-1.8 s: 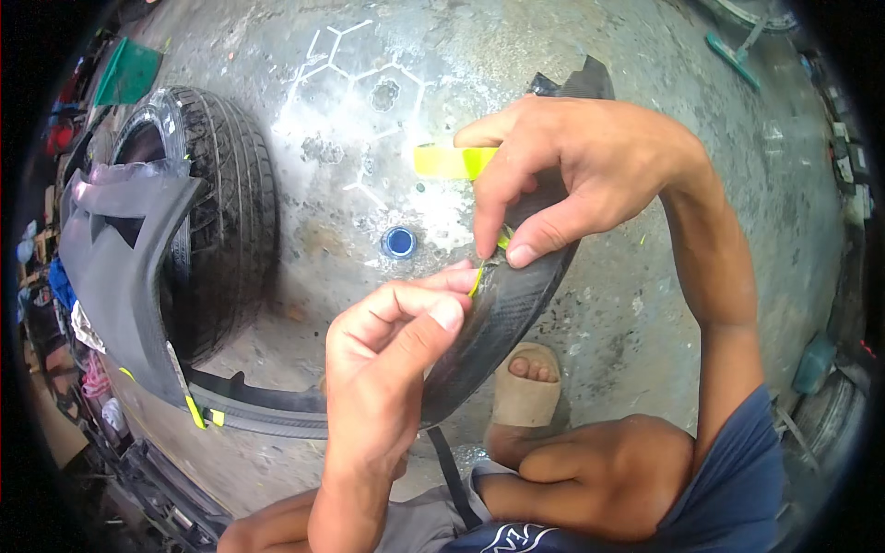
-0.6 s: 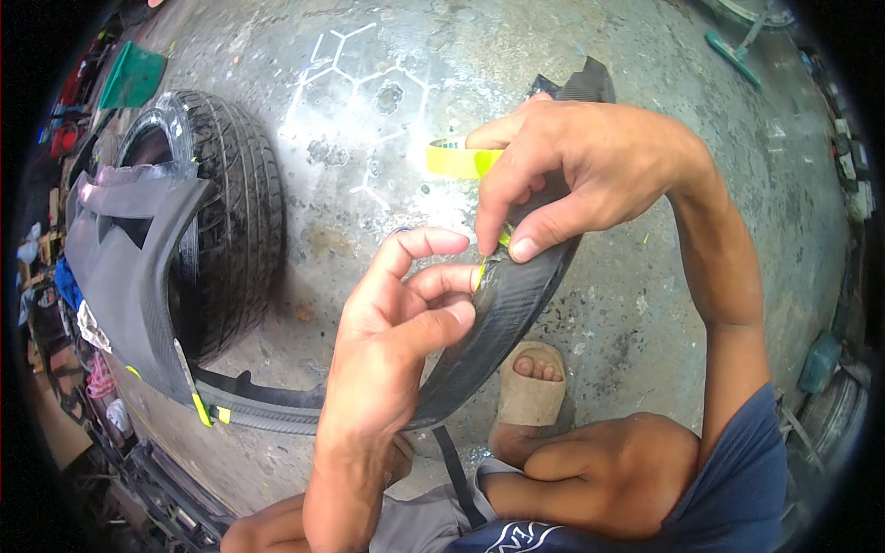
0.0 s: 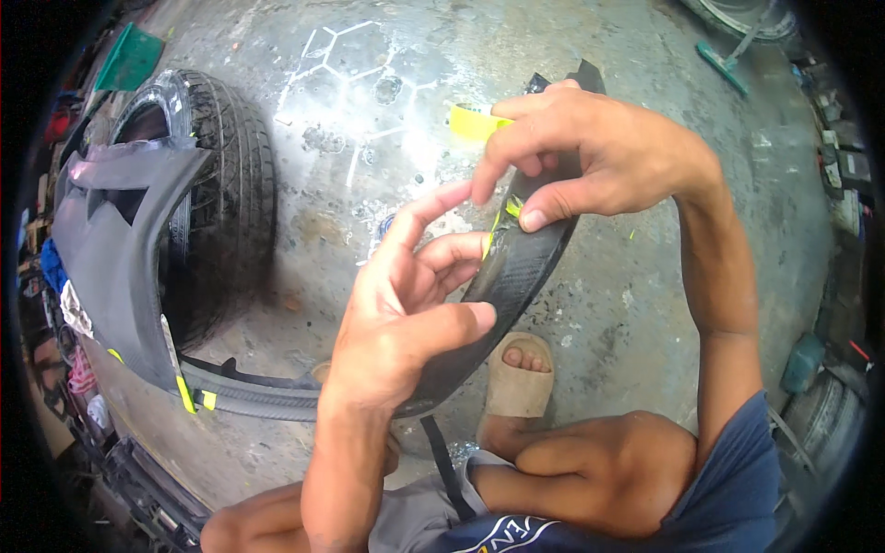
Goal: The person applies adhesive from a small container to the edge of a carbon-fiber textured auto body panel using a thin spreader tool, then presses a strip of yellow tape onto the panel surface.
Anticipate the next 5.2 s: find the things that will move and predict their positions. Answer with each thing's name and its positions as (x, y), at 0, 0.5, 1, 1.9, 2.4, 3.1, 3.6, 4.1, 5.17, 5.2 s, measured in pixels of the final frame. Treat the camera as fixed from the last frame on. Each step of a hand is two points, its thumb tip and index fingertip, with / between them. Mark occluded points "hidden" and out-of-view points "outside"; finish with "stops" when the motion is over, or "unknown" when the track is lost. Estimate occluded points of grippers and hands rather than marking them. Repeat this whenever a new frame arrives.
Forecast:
roll of neon yellow tape: (481, 124) (520, 119) (553, 103) (510, 113) (528, 101) (467, 167) (420, 139) hidden hidden hidden
strip of neon yellow tape: hidden hidden hidden hidden hidden hidden hidden hidden (451, 118) (462, 135)
left hand: (486, 322)/(466, 193) (445, 260)/(470, 189) (390, 314)/(419, 214) outside outside (434, 185)/(409, 164) (415, 146)/(368, 154) (303, 111)/(275, 141) (359, 262)/(356, 225) (362, 268)/(354, 234)
right hand: (536, 223)/(494, 193) (541, 218)/(508, 174) (557, 193)/(538, 152) (501, 193)/(519, 214) (523, 196)/(541, 208) (487, 219)/(423, 86) (475, 136)/(463, 119) (469, 147)/(468, 113) (494, 152)/(509, 145) (497, 153)/(514, 147)

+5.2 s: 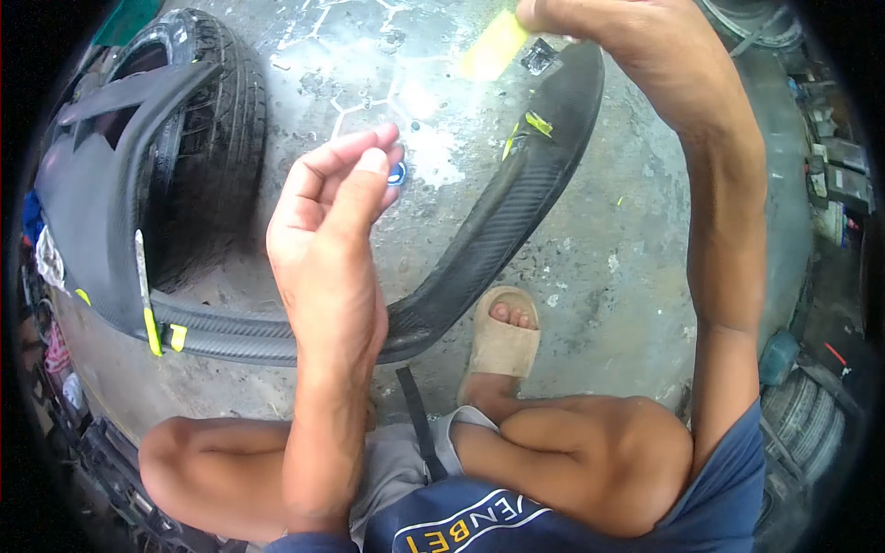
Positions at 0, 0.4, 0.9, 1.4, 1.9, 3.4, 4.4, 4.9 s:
roll of neon yellow tape: hidden (491, 33) (496, 32) (490, 39) (482, 41) hidden (595, 21) (586, 16)
strip of neon yellow tape: (492, 47) (500, 129) (504, 110) (500, 137) (503, 140) (507, 141) stops
left hand: (380, 155)/(371, 132) (486, 192)/(481, 150) (490, 189)/(457, 118) (494, 197)/(479, 145) (495, 192)/(488, 150) (488, 199)/(479, 157) (535, 196)/(527, 115) (492, 180)/(479, 146)
right hand: (527, 60)/(536, 67) (507, 58)/(528, 68) (507, 51)/(532, 76) (508, 73)/(539, 92) (501, 83)/(528, 93) (526, 64)/(539, 66) (577, 57)/(578, 58) (569, 86)/(564, 64)

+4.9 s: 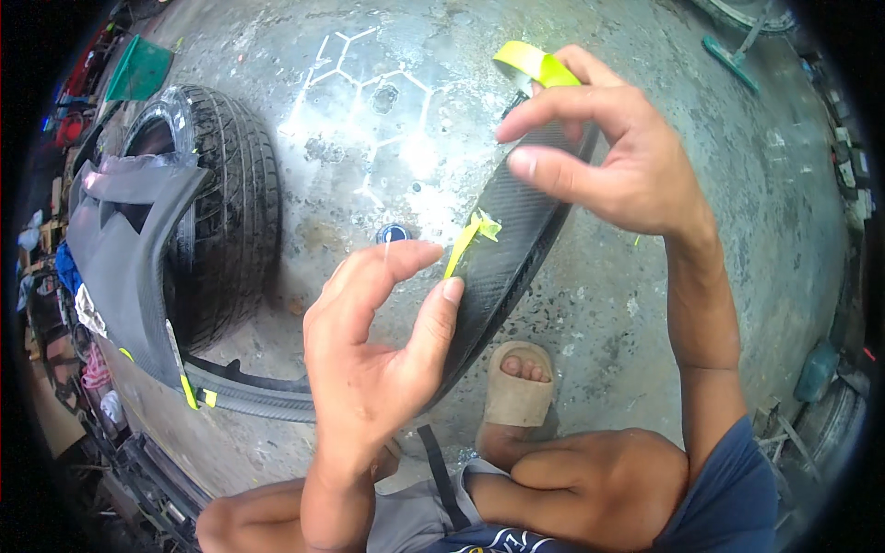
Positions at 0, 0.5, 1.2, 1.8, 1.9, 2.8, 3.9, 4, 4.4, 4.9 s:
roll of neon yellow tape: (538, 66) (456, 130) (493, 132) (492, 137) (496, 136) (496, 142) (480, 151) stops
left hand: (442, 290)/(429, 253) (432, 276)/(422, 247) (500, 300)/(471, 235) (495, 305)/(497, 257) (502, 311)/(506, 263) (494, 327)/(489, 290) (431, 273)/(431, 266) (425, 270)/(425, 262) (430, 272)/(425, 262) (439, 259)/(435, 262)
right hand: (527, 162)/(521, 134) (491, 232)/(461, 216) (530, 246)/(497, 226) (528, 246)/(495, 216) (532, 238)/(502, 216) (529, 245)/(495, 218) (509, 245)/(482, 221) (509, 242)/(481, 219) (512, 244)/(486, 221) (508, 241)/(492, 218)

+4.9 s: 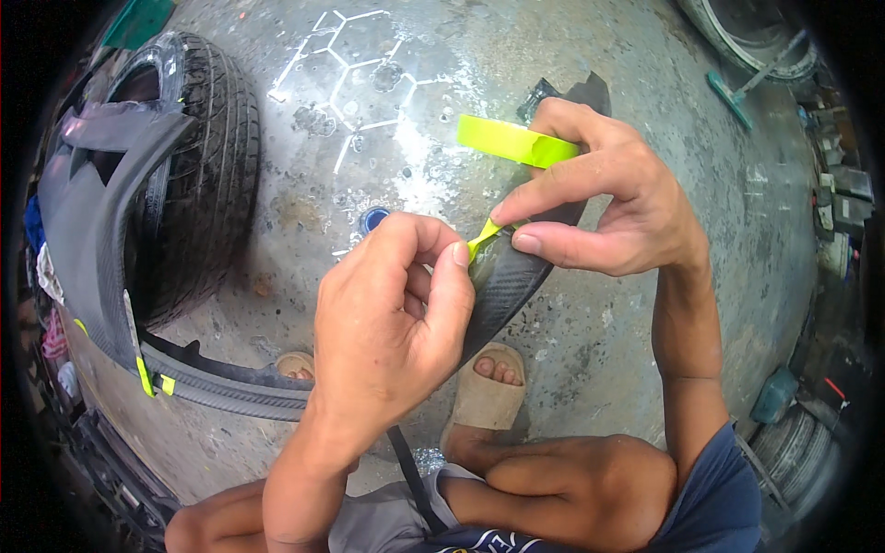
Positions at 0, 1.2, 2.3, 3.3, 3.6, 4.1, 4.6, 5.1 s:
roll of neon yellow tape: (517, 142) (506, 131) (510, 133) (510, 137) (499, 130) (495, 126) (492, 126) (494, 117)
left hand: (457, 250)/(449, 253) (437, 210)/(482, 223) (456, 243)/(462, 254) (407, 240)/(470, 258) (443, 272)/(472, 269) (454, 280)/(457, 282) (465, 285)/(449, 252) (479, 295)/(447, 208)
right hand: (531, 240)/(519, 214) (532, 239)/(510, 204) (528, 225)/(517, 204) (526, 230)/(511, 204) (519, 224)/(507, 201) (518, 212)/(514, 201) (514, 213)/(509, 202) (516, 215)/(503, 191)

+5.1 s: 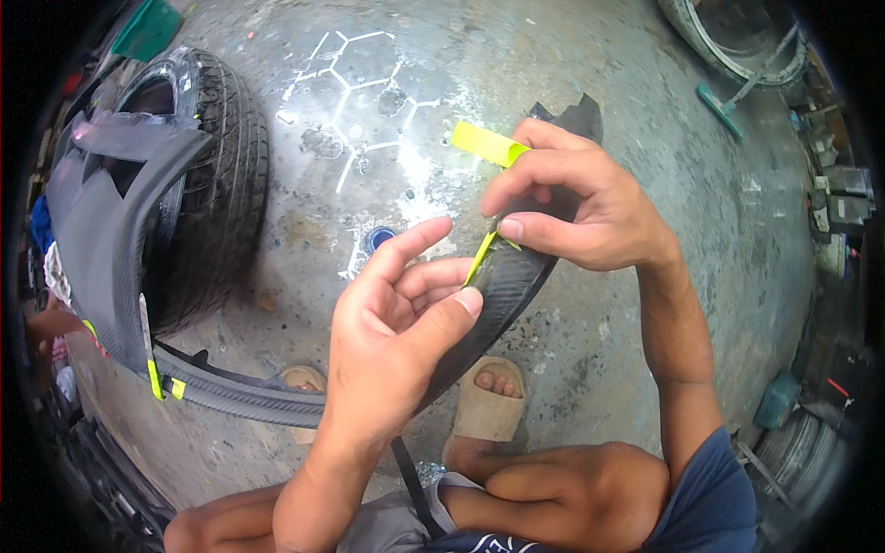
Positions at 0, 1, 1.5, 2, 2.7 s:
roll of neon yellow tape: (489, 144) (472, 136) (566, 136) (525, 169) (618, 60)
strip of neon yellow tape: (480, 257) (479, 238) (562, 195) (488, 253) (507, 237)
left hand: (478, 301)/(449, 226) (464, 257)/(464, 266) (495, 238)/(488, 242) (451, 268)/(451, 243) (378, 356)/(378, 312)
right hand: (511, 232)/(498, 210) (512, 225)/(513, 207) (597, 199)/(583, 184) (547, 246)/(527, 232) (633, 110)/(607, 55)

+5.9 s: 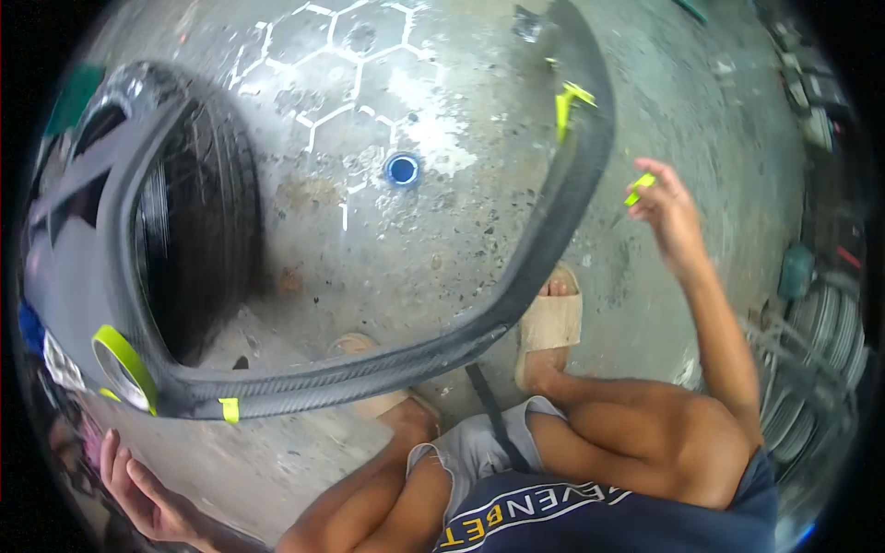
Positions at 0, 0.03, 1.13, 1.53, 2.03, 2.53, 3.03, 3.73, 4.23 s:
thin metal spreader with yellow-taped handle: (635, 196) (625, 192) (441, 142) (430, 142) (432, 152) (434, 155) (437, 150) (439, 143) (429, 157)
left hand: (124, 458)/(122, 441) (136, 467)/(133, 450) (406, 483)/(405, 479) (395, 450)/(393, 447) (398, 458)/(396, 454) (407, 472)/(402, 466) (396, 457)/(391, 452) (402, 465)/(395, 459) (390, 454)/(383, 446)
right hand: (645, 184)/(640, 157) (628, 188)/(622, 164) (444, 136)/(449, 118) (425, 143)/(428, 127) (431, 147)/(432, 132) (432, 152)/(433, 140) (433, 148)/(437, 134) (435, 144)/(435, 135) (433, 168)/(430, 134)

